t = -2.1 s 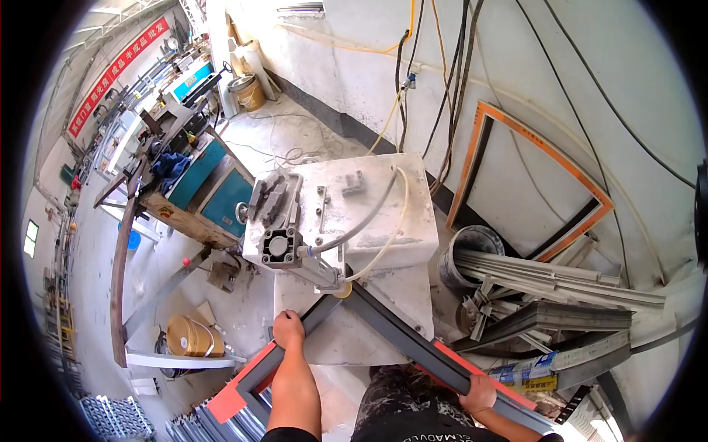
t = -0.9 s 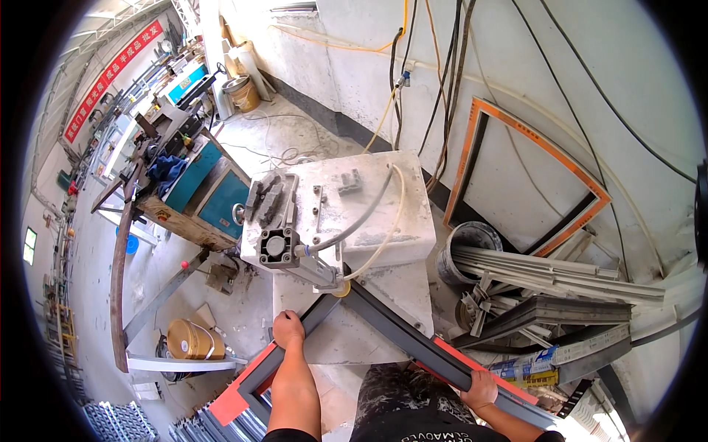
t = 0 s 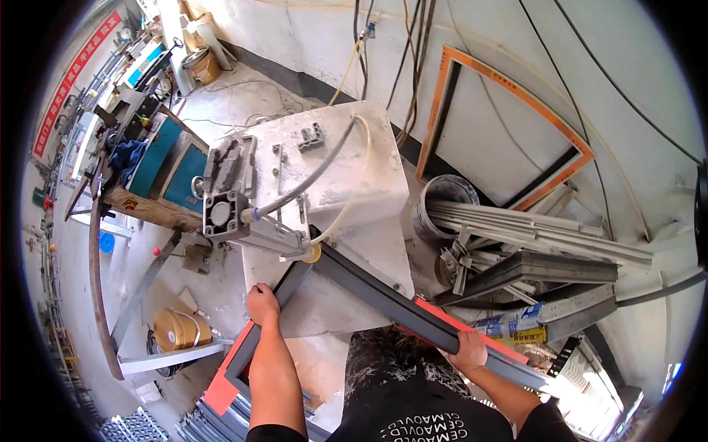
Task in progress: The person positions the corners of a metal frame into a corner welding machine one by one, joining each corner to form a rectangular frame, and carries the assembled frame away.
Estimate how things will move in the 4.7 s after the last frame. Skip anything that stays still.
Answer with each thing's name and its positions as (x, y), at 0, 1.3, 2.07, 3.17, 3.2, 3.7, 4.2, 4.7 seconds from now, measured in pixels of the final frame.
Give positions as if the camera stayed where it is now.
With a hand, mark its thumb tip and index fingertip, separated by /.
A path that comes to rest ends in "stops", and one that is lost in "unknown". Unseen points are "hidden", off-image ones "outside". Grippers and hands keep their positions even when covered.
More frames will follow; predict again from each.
dark grey rectangular metal frame: (382, 296) (384, 302) (393, 309) stops
right hand: (452, 350)/(459, 336) (452, 353)/(458, 338) (410, 415)/(401, 402) outside outside (405, 347)/(413, 325) (432, 345)/(440, 323) (433, 344)/(441, 325)

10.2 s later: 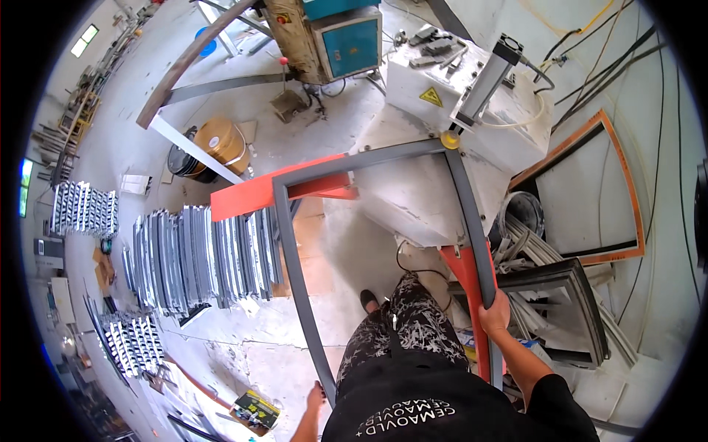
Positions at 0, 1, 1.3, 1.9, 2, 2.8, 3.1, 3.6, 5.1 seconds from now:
dark grey rectangular metal frame: (476, 234) (470, 232) (469, 231) (477, 245) (475, 256) (472, 336) (454, 348) (410, 349) (466, 239)
left hand: (312, 379)/(321, 387) (313, 365)/(321, 367) (312, 366)/(321, 367) (304, 374)/(315, 373) (294, 376)/(303, 377) (232, 267)/(234, 273) (238, 229)/(238, 236) (244, 194)/(240, 198) (412, 162)/(406, 144)
right hand: (483, 304)/(493, 290) (476, 300)/(489, 289) (474, 300)/(492, 284) (480, 324)/(490, 314) (473, 342)/(483, 333) (381, 393)/(392, 400) (355, 385)/(365, 393) (315, 365)/(322, 377) (339, 345)/(343, 361)

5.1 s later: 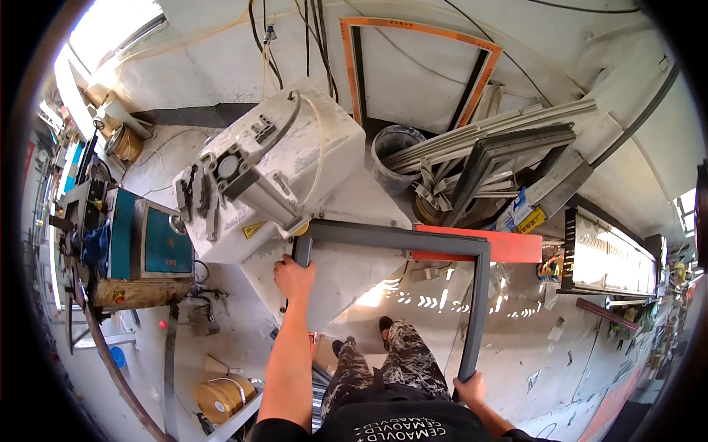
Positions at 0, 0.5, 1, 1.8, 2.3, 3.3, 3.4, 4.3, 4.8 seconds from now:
dark grey rectangular metal frame: (404, 240) (387, 240) (385, 242) (388, 241) (382, 247) (379, 246) (377, 247) (388, 244) (394, 244)
right hand: (453, 380)/(468, 378) (431, 257)/(431, 229) (427, 258)/(429, 239) (428, 257)/(431, 239) (425, 263)/(427, 246) (426, 261)/(429, 245) (424, 261)/(429, 245) (376, 344)/(368, 337) (557, 333)/(514, 398)

